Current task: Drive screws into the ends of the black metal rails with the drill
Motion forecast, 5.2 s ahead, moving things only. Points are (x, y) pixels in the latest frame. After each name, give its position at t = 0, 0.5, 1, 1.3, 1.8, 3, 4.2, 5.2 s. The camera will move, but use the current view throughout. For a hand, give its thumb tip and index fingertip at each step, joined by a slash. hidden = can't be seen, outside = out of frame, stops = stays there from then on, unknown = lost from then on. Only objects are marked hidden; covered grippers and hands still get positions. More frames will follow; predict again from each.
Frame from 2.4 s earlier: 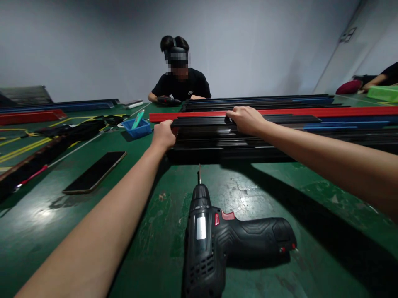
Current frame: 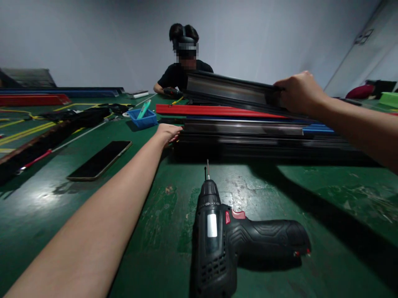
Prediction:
black metal rail: (264, 96) (274, 145) (275, 152) (275, 153) (277, 157) (280, 161) (282, 163) (283, 163)
left hand: (186, 128)/(182, 130) (184, 124)/(192, 135) (212, 157)/(199, 161) (210, 152)/(196, 159) (207, 153)/(199, 160) (206, 157)/(200, 164) (209, 152)/(201, 161) (208, 153)/(199, 163)
right hand: (280, 95)/(274, 94) (299, 140)/(283, 136) (293, 144)/(281, 141) (292, 147)/(280, 143) (269, 177)/(265, 166) (252, 242)/(240, 209) (233, 260)/(244, 228) (235, 265)/(246, 233)

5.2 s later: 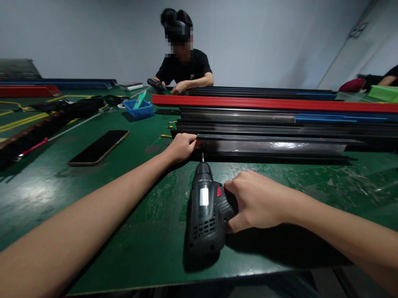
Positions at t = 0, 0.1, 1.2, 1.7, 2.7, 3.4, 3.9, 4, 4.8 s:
right hand: (226, 231)/(236, 208) (225, 232)/(237, 207) (227, 223)/(233, 204) (226, 229)/(236, 209) (226, 232)/(236, 207) (226, 231)/(235, 207) stops

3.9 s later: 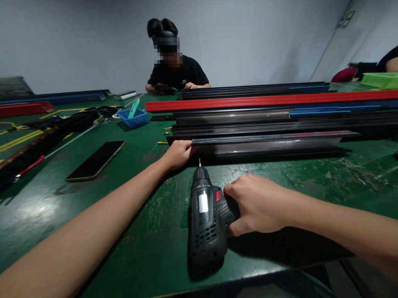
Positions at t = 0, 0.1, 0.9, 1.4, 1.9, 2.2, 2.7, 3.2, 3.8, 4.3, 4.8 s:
right hand: (229, 233)/(235, 209) (228, 233)/(236, 210) (230, 232)/(237, 211) (228, 231)/(237, 213) (229, 233)/(236, 213) (228, 235)/(237, 213) (230, 236)/(238, 214) (229, 236)/(233, 211) (230, 242)/(238, 216) (230, 242)/(238, 214) (230, 237)/(235, 212)

